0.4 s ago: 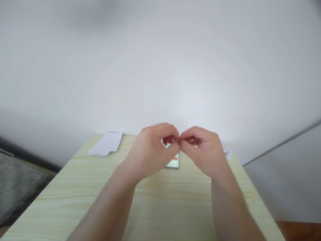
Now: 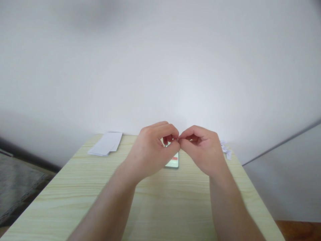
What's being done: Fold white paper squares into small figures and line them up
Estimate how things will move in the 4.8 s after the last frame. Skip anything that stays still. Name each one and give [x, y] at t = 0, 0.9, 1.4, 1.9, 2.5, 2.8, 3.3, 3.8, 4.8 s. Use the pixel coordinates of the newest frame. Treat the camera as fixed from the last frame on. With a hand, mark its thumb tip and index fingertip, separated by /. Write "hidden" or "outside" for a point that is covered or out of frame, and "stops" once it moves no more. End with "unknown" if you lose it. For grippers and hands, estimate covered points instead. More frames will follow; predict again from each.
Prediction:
small folded white paper figure: [178, 139] [178, 139] [179, 137] [182, 136] [181, 137] [180, 137] [185, 136] [180, 136] [181, 135]
left hand: [173, 142]/[177, 146] [174, 138]/[174, 141] [175, 134]/[174, 137] [177, 138]/[178, 142] [178, 137]/[177, 137] [177, 139]/[175, 137] [181, 142]/[179, 138] [178, 140]/[180, 139] [182, 139]/[180, 134]
right hand: [183, 143]/[180, 141] [182, 139]/[183, 135] [185, 137]/[186, 136] [182, 134]/[183, 134] [181, 136]/[183, 135] [181, 139]/[182, 137] [183, 139]/[184, 135] [184, 137]/[183, 130] [181, 140]/[183, 132]

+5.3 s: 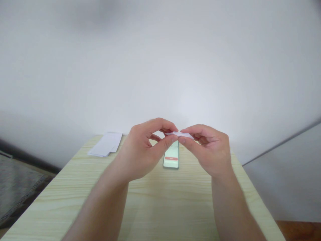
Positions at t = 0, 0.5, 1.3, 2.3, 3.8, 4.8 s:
left hand: [180, 137]/[178, 134] [178, 136]/[178, 135] [178, 137]/[177, 137] [174, 137]/[175, 138] [170, 129]/[172, 128] [175, 136]/[175, 133]
right hand: [181, 138]/[182, 133] [180, 138]/[182, 134] [180, 139]/[182, 136] [178, 139]/[181, 139] [183, 134]/[182, 129] [182, 134]/[180, 135]

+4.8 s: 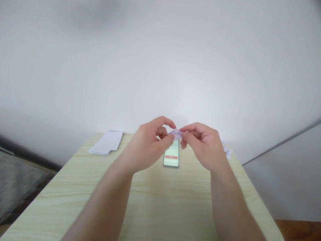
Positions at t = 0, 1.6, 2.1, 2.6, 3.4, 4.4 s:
small folded white paper figure: [176, 134] [247, 158] [236, 155] [235, 157] [232, 160] [232, 160]
left hand: [176, 135]/[176, 131] [143, 155]/[141, 156] [147, 157]/[144, 157] [147, 159]/[145, 158] [129, 153]/[129, 152] [109, 149]/[105, 148]
right hand: [183, 133]/[181, 134] [248, 155]/[249, 154] [233, 151]/[233, 150] unknown

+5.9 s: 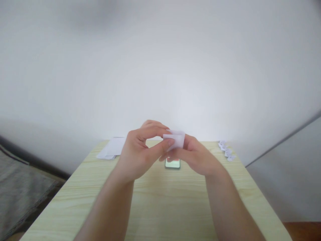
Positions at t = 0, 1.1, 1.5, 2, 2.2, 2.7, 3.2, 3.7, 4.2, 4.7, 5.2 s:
white paper square: [175, 139] [178, 140] [178, 141] [178, 144] [178, 144] [179, 147] [174, 137] [171, 133] [171, 129] [177, 132] [176, 129]
left hand: [173, 141]/[175, 137] [169, 135]/[168, 137] [169, 135]/[168, 139] [169, 135]/[169, 141] [169, 135]/[168, 144] [171, 136]/[170, 147] [165, 129]/[165, 138] [163, 127]/[163, 134] [167, 130]/[165, 135] [170, 135]/[168, 135] [171, 139]/[172, 135]
right hand: [168, 152]/[164, 147] [184, 135]/[181, 130] [184, 136]/[184, 137] [183, 137]/[186, 142] [184, 136]/[187, 144] [187, 131]/[187, 140] [181, 136]/[182, 145] [179, 139]/[179, 147] [180, 137]/[180, 143] [183, 134]/[185, 131] [183, 138]/[183, 136]

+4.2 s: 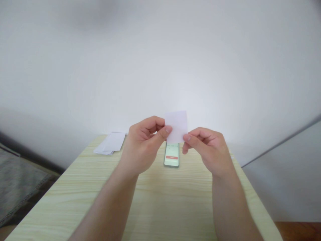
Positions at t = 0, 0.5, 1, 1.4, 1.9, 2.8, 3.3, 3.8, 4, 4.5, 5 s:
white paper square: [176, 127] [181, 130] [182, 127] [182, 128] [180, 130] [178, 130] [179, 129] [179, 129] [179, 130] [180, 133] [180, 136]
left hand: [173, 128]/[170, 132] [175, 133]/[173, 133] [178, 137]/[178, 133] [178, 137]/[176, 135] [178, 139]/[167, 132] [177, 136]/[174, 134] [178, 134]/[176, 134] [179, 134]/[177, 133] [179, 134]/[177, 134] [179, 136]/[177, 134] [180, 139]/[178, 139]
right hand: [185, 135]/[184, 142] [189, 133]/[190, 129] [189, 137]/[190, 135] [188, 135]/[191, 136] [188, 132]/[193, 127] [190, 132]/[188, 126] [190, 132]/[188, 124] [188, 132]/[187, 126] [188, 133]/[189, 127] [190, 133]/[191, 129] [190, 132]/[190, 133]

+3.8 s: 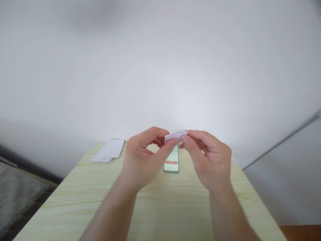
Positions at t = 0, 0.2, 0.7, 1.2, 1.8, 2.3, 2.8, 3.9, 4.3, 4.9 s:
white paper square: [176, 137] [176, 137] [177, 140] [177, 143] [178, 142] [175, 151] [174, 152] [173, 147] [173, 144] [175, 147]
left hand: [175, 142]/[173, 140] [176, 142]/[174, 141] [175, 144]/[174, 141] [176, 146]/[175, 146] [175, 146]/[176, 153] [172, 144]/[173, 149] [174, 146]/[175, 150] [172, 141]/[169, 145] [171, 138]/[167, 141] [165, 139]/[168, 139]
right hand: [184, 140]/[184, 134] [184, 140]/[185, 134] [186, 140]/[187, 137] [187, 139]/[187, 140] [183, 140]/[183, 137] [180, 147]/[180, 148] [180, 147]/[181, 146] [178, 148]/[177, 150] [176, 150]/[176, 156] [184, 144]/[182, 153]

